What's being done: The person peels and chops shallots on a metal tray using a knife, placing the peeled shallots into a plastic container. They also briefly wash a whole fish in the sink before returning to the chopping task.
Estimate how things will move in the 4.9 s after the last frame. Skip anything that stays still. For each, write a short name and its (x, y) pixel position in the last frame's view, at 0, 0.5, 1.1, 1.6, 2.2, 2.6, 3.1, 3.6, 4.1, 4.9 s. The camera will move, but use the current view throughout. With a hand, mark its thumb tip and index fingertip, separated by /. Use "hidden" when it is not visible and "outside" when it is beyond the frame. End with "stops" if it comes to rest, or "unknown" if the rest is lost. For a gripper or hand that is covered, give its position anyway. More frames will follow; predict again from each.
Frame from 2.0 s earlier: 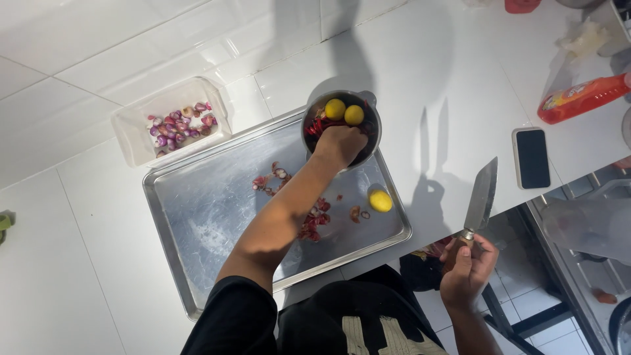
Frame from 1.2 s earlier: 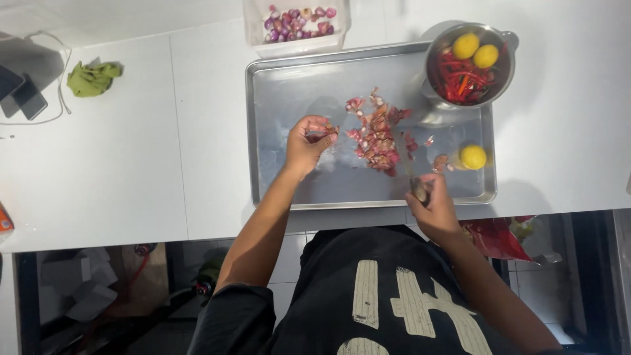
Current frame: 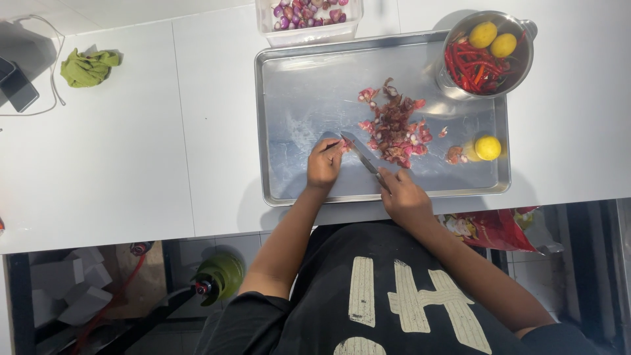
kitchen knife with wooden handle: (367, 162) (361, 157) (360, 152) (405, 140) (546, 155) (550, 156) (534, 171) (438, 148) (484, 158) (356, 155)
small purple shallot: (346, 145) (345, 145) (330, 137) (295, 17) hidden hidden hidden hidden hidden hidden
small purple shallot: hidden hidden hidden hidden hidden hidden (488, 54) (404, 67) (514, 13) (289, 153)
left hand: (346, 147)/(345, 140) (345, 147)/(345, 144) (332, 136)/(331, 132) (300, 19)/(293, 5) (473, 82)/(481, 83) (474, 90)/(475, 89) (492, 68)/(499, 54) (407, 67)/(406, 56) (525, 15)/(520, 6) (295, 154)/(286, 144)
right hand: (384, 187)/(382, 172) (376, 178)/(373, 167) (378, 172)/(374, 157) (418, 178)/(420, 150) (520, 183)/(541, 172) (524, 186)/(546, 173) (510, 201)/(526, 187) (432, 181)/(439, 164) (463, 194)/(475, 177) (374, 174)/(371, 161)

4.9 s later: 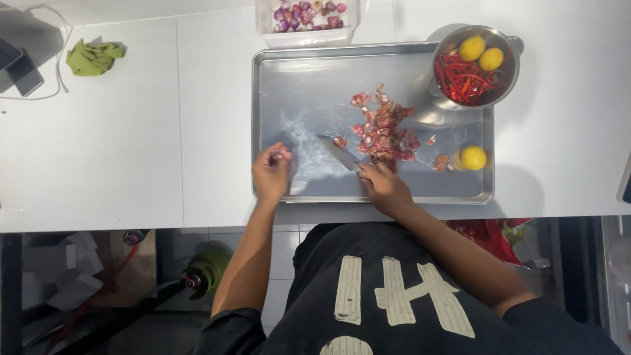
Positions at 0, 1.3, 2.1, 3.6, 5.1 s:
kitchen knife with wooden handle: (348, 159) (349, 163) (342, 149) (574, 164) (590, 158)
small purple shallot: (283, 153) (330, 149) (325, 144) hidden hidden
yellow lemon: (491, 59) (491, 59) (491, 59) (488, 65) (460, 136)
left hand: (290, 154)/(281, 144) (333, 152)/(333, 149) (329, 144)/(325, 138) (485, 77)/(498, 55) (457, 59)/(457, 60)
right hand: (365, 178)/(362, 166) (370, 186)/(359, 170) (357, 173)/(351, 155) (539, 189)/(560, 184) (556, 185)/(578, 177)

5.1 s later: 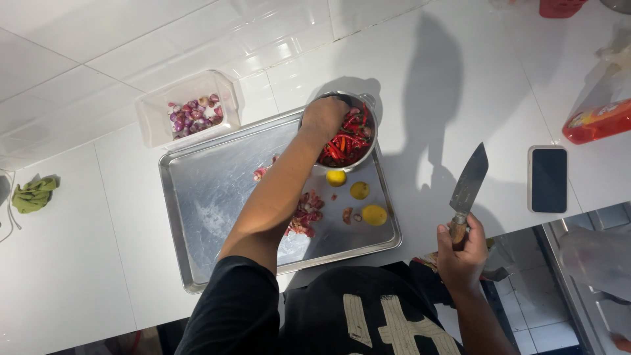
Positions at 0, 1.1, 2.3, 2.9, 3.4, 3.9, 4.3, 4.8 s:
kitchen knife with wooden handle: (466, 194) (259, 231) (260, 236) (251, 238) (251, 235) (253, 219) (224, 226) (239, 225)
small purple shallot: hidden (228, 231) (242, 222) (243, 223) (239, 225) (228, 235) (209, 277) (217, 268)
left hand: (336, 118)/(338, 117) (228, 227)/(222, 224) (244, 225)/(244, 222) (245, 225)/(245, 223) (242, 226)/(241, 224) (234, 239)/(224, 233) (213, 281)/(201, 276) (214, 277)/(215, 261)
right hand: (443, 228)/(462, 215) (277, 253)/(277, 235) (281, 255)/(271, 240) (273, 256)/(259, 242) (270, 253)/(258, 237) (259, 253)/(271, 245) (207, 280)/(230, 267) (220, 276)/(241, 262)

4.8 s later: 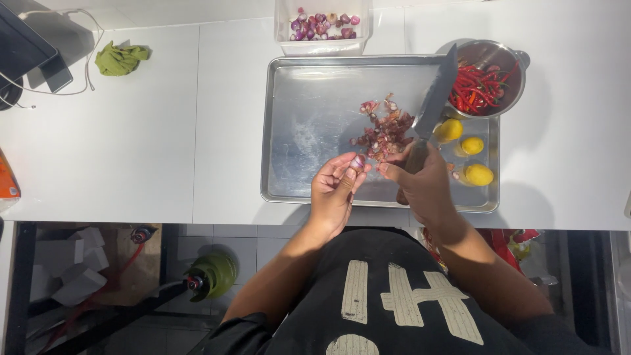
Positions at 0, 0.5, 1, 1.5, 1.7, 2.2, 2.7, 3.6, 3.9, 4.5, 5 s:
kitchen knife with wooden handle: (430, 113) (433, 111) (452, 103) (434, 95) (417, 47) (372, 84) (439, 108) (483, 119) (479, 151) (494, 162) (509, 166)
small purple shallot: (358, 163) (378, 160) (381, 153) (357, 150) (336, 146) (335, 147) (370, 157) (366, 157) (307, 36) hidden hidden
left hand: (354, 170)/(354, 156) (371, 163)/(376, 150) (378, 157)/(378, 144) (353, 151)/(355, 140) (331, 147)/(334, 137) (343, 156)/(331, 141) (368, 161)/(368, 147) (369, 157)/(366, 142) (311, 38)/(306, 29) (439, 37)/(448, 24) (487, 75)/(486, 68)
right hand: (380, 163)/(404, 156) (374, 162)/(402, 157) (392, 149)/(414, 145) (377, 143)/(402, 141) (370, 101)/(395, 93) (332, 143)/(354, 138) (380, 153)/(400, 152) (416, 145)/(435, 152) (448, 176)/(459, 177) (460, 189)/(475, 190) (476, 191)/(490, 195)

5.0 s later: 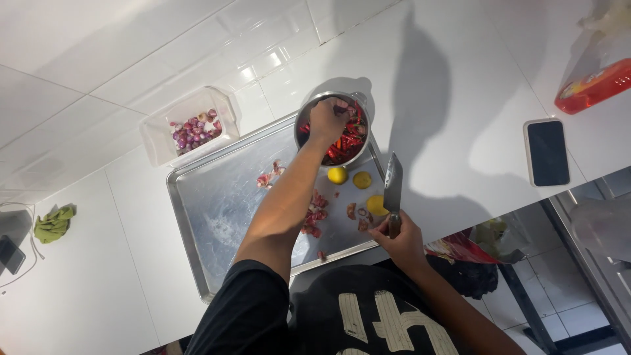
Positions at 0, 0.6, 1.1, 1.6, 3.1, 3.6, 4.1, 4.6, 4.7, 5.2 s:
kitchen knife with wooden handle: (392, 195) (334, 215) (267, 244) (237, 260) (228, 263) (250, 237) (182, 294) stops
small purple shallot: (342, 109) (271, 164) (253, 231) (250, 235) (250, 235) (231, 264) (218, 281) (213, 273) (210, 278) (221, 282)
left hand: (347, 113)/(345, 106) (271, 168)/(267, 157) (255, 229)/(249, 224) (253, 238)/(250, 233) (256, 237)/(249, 232) (235, 264)/(223, 256) (222, 287)/(207, 280) (209, 274)/(219, 261) (214, 279)/(216, 267) (210, 280)/(223, 271)
right hand: (372, 231)/(387, 230) (344, 239)/(354, 238) (297, 254)/(311, 248) (280, 265)/(263, 247) (265, 262)/(253, 246) (286, 241)/(286, 225) (220, 277)/(221, 277) (211, 277)/(215, 277) (207, 280)/(212, 281) (223, 278)/(226, 283)

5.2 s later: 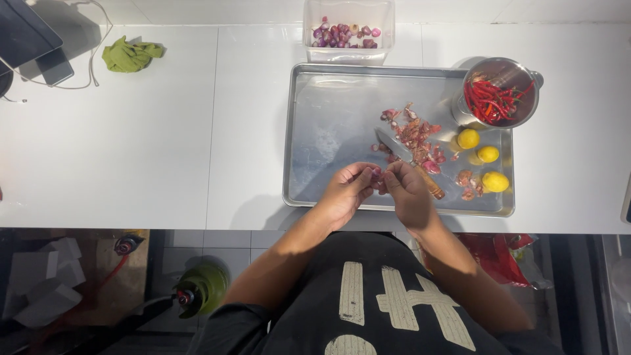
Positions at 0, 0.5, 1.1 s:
small purple shallot: (378, 176) (383, 174) (387, 160)
left hand: (373, 168)/(382, 166) (384, 174)/(384, 168) (383, 154)/(386, 149)
right hand: (386, 172)/(381, 179) (383, 172)/(386, 173) (409, 161)/(415, 160)

